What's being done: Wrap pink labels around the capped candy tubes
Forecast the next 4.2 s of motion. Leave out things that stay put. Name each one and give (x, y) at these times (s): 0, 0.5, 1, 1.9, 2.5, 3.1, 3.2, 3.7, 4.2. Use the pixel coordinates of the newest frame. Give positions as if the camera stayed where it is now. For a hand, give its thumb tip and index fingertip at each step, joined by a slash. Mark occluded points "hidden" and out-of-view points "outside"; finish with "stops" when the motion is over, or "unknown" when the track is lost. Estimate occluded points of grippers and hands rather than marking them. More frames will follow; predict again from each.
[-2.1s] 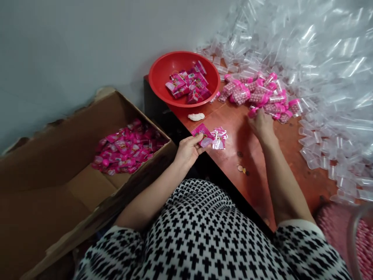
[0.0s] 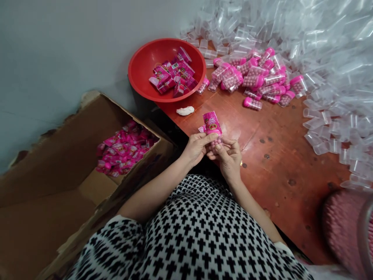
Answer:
pink label sleeve: (212, 124) (213, 128) (204, 130) hidden hidden hidden hidden hidden hidden
pink-capped candy tube: (216, 141) (217, 141) (209, 143) hidden hidden hidden hidden hidden hidden
pink label sleeve: (211, 130) (211, 130) (211, 130) (211, 130) (211, 129) (207, 130) (205, 129) (212, 125) (218, 124)
pink-capped candy tube: (252, 103) (252, 103) (252, 103) (252, 103) (252, 103) (240, 122) (228, 138) (219, 145) (221, 144)
left hand: (220, 135)/(217, 140) (222, 137)/(217, 145) (216, 141)/(213, 148) (212, 136)/(214, 131) (216, 134)/(213, 139) (208, 126)/(205, 131) (205, 124)/(203, 128) (216, 126)/(214, 131) (226, 133)/(220, 140)
right hand: (216, 144)/(222, 141) (218, 144)/(223, 141) (212, 142)/(216, 142) (223, 133)/(225, 135) (216, 126)/(218, 122) (241, 121)/(238, 125) (231, 139)/(228, 143) (219, 148)/(218, 148) (221, 145)/(219, 148)

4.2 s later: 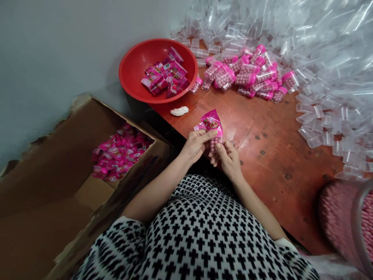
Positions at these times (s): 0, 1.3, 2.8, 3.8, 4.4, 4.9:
pink label sleeve: (212, 123) (211, 132) hidden hidden hidden hidden
pink label sleeve: hidden (200, 131) (208, 129) (205, 126) (203, 131) (201, 130)
left hand: (220, 131)/(215, 139) (222, 140)/(214, 150) (208, 137)/(210, 133) (212, 132)/(206, 136) (203, 136)/(204, 137) (199, 127)/(200, 129)
right hand: (216, 144)/(214, 146) (220, 145)/(221, 146) (220, 138)/(222, 141) (284, 85)/(281, 82) (288, 83)/(286, 85) (261, 117)/(263, 118)

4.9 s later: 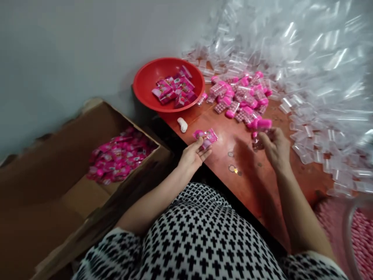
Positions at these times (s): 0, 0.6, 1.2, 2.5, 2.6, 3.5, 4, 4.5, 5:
pink label sleeve: (203, 139) (205, 137) (211, 135) hidden hidden hidden hidden hidden hidden
pink-capped candy tube: (264, 131) (212, 155) (214, 153) hidden hidden hidden hidden hidden hidden
pink label sleeve: hidden hidden hidden (208, 138) (208, 138) (215, 139) (213, 145) (205, 137) (211, 139)
pink-capped candy tube: (256, 140) (256, 140) (256, 140) (256, 140) (256, 140) (256, 140) (257, 144) (220, 159) (216, 157)
left hand: (203, 136)/(203, 139) (206, 137)/(207, 140) (218, 144)/(212, 151) (182, 137)/(181, 129) (205, 142)/(203, 134) (212, 143)/(211, 138) (216, 146)/(212, 149) (208, 136)/(208, 140) (216, 136)/(214, 146)
right hand: (259, 132)/(261, 132) (211, 159)/(212, 156) (213, 157)/(213, 156) (217, 153)/(218, 157) (217, 154)/(217, 157) (215, 141)/(220, 135) (254, 146)/(262, 148) (216, 163)/(218, 161) (215, 159)/(216, 159)

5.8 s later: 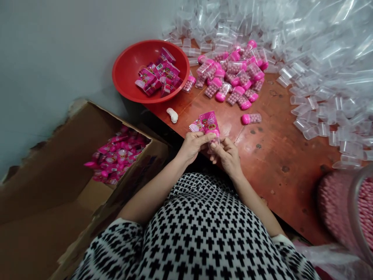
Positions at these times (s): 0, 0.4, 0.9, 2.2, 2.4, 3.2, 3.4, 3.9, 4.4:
pink label sleeve: hidden hidden (197, 126) (202, 124) (202, 125) (200, 130) (201, 127) (198, 124) (202, 122)
pink-capped candy tube: (251, 119) (251, 119) (251, 119) (251, 119) (251, 119) (251, 118) (249, 123) (210, 140) (210, 138)
left hand: (218, 134)/(214, 143) (212, 136)/(208, 144) (213, 139)/(211, 147) (199, 128)/(201, 124) (199, 126)/(201, 124) (207, 132)/(204, 136) (199, 125)/(199, 129) (200, 122)/(203, 127) (209, 125)/(207, 128)
right hand: (211, 144)/(213, 144) (208, 147)/(212, 145) (210, 145)/(214, 146) (212, 140)/(215, 144) (211, 133)/(215, 132) (257, 120)/(252, 114) (250, 128)/(252, 128) (209, 145)/(209, 148) (209, 143)/(209, 144)

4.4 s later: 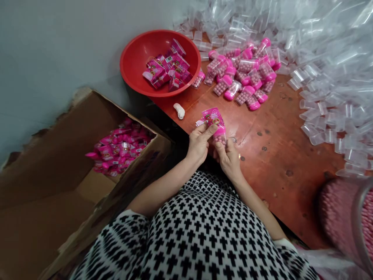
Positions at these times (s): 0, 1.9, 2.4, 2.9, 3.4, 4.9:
pink label sleeve: (212, 120) (219, 123) (218, 129) (199, 130) hidden hidden
pink-capped candy tube: (220, 137) (223, 140) (220, 143) (205, 143) hidden hidden
left hand: (220, 124)/(216, 126) (224, 133)/(221, 138) (222, 140)/(218, 147) (202, 141)/(201, 149) (189, 114)/(184, 107) (214, 129)/(210, 132)

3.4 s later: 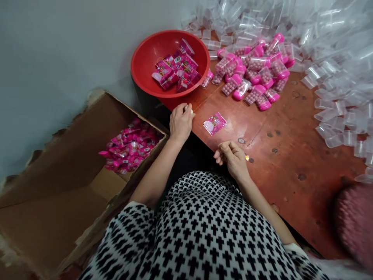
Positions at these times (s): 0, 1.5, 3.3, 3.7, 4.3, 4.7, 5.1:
pink label sleeve: (214, 124) (223, 128) (216, 120) (224, 128) (232, 151) (210, 138) (203, 132)
pink-capped candy tube: (262, 102) (262, 101) (224, 138) (226, 148) (234, 167) (217, 154) (208, 147)
left hand: (197, 114)/(193, 108) (224, 130)/(219, 132) (223, 124)/(219, 129) (227, 136)/(222, 143) (234, 159)/(229, 158) (222, 148)/(219, 152) (214, 142)/(211, 147)
right hand: (223, 143)/(221, 148) (262, 104)/(256, 99) (219, 144)/(222, 147) (218, 151)/(220, 153) (221, 167)/(223, 170) (211, 160)/(216, 163) (210, 155)/(209, 152)

